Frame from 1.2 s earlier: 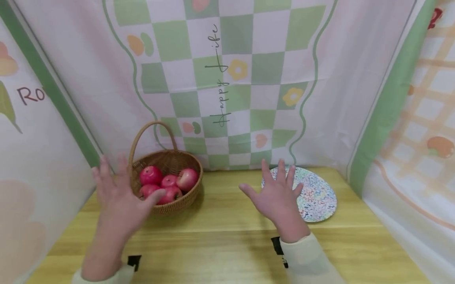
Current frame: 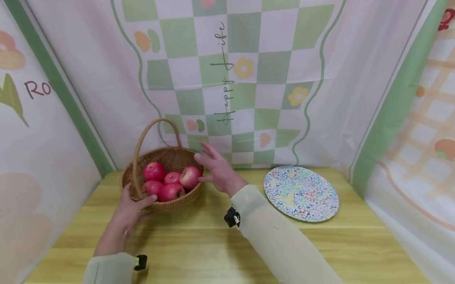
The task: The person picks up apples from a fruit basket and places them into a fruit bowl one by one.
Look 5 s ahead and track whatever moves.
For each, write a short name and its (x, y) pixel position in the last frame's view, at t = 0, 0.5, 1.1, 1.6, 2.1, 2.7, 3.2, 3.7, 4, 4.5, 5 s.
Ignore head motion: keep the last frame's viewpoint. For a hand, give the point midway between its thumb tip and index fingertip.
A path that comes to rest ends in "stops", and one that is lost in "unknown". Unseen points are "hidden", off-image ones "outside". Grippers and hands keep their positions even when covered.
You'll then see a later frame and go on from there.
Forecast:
wicker basket with handle: (164, 180) (169, 179) (176, 177) (195, 180) (206, 187) (207, 188) (209, 188) (208, 189) (206, 188) (201, 187) (200, 187)
red apple with pale top: (190, 177) (196, 184) (201, 186) (216, 196) (225, 201) (226, 205) (227, 207) (226, 207) (225, 204) (226, 200) (233, 198)
large red apple: (171, 193) (175, 197) (179, 199) (193, 205) (202, 209) (201, 210) (203, 212) (201, 212) (199, 211) (203, 212) (205, 212)
red apple with green stem: (153, 189) (156, 188) (160, 185) (177, 185) (188, 189) (189, 189) (191, 188) (191, 189) (189, 189) (190, 193) (190, 195)
left hand: (153, 188) (157, 190) (163, 189) (178, 190) (189, 194) (190, 192) (193, 194) (191, 194) (187, 193) (182, 193) (181, 193)
right hand: (208, 148) (204, 163) (208, 176) (223, 188) (230, 198) (230, 203) (233, 203) (232, 202) (233, 199) (234, 195) (243, 194)

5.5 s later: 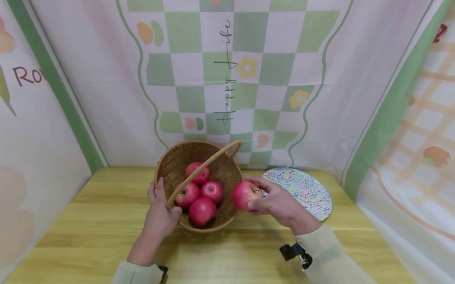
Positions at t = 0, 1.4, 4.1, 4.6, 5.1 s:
red apple with pale top: (247, 196) (299, 182) (280, 171) (282, 173) (284, 175)
right hand: (256, 193) (306, 177) (298, 169) unknown

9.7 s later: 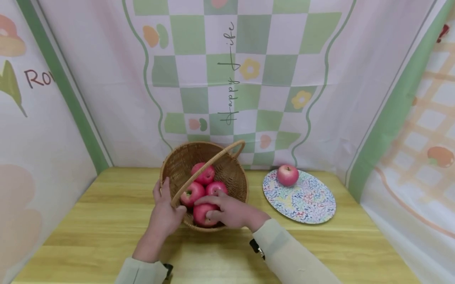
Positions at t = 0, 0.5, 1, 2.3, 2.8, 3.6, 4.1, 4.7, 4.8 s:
large red apple: (206, 214) (217, 201) (226, 188) (265, 183) (318, 174) (324, 183) (321, 183) stops
right hand: (210, 208) (224, 186) (240, 172) (273, 180) (323, 171) (329, 181) (329, 182) (333, 180) (335, 181)

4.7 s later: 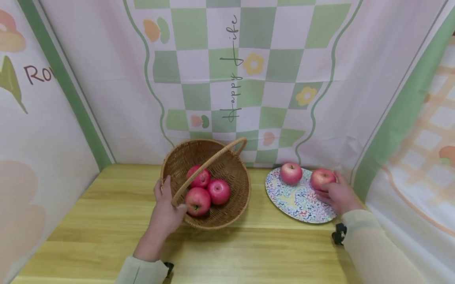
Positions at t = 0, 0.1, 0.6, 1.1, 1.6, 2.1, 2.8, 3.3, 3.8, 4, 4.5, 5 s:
left hand: (185, 190) (184, 190) (185, 190) (185, 190) (188, 189) (192, 189) (195, 190) stops

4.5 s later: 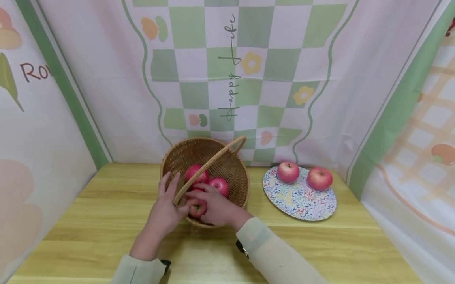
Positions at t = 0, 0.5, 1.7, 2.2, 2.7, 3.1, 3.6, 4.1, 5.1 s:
red apple with green stem: (196, 205) (196, 207) (198, 208) (205, 204) (212, 202) (224, 198) (262, 191) (296, 185) (289, 192)
right hand: (204, 203) (200, 203) (202, 208) (211, 207) (217, 202) (229, 195) (267, 185) (301, 178) (295, 186)

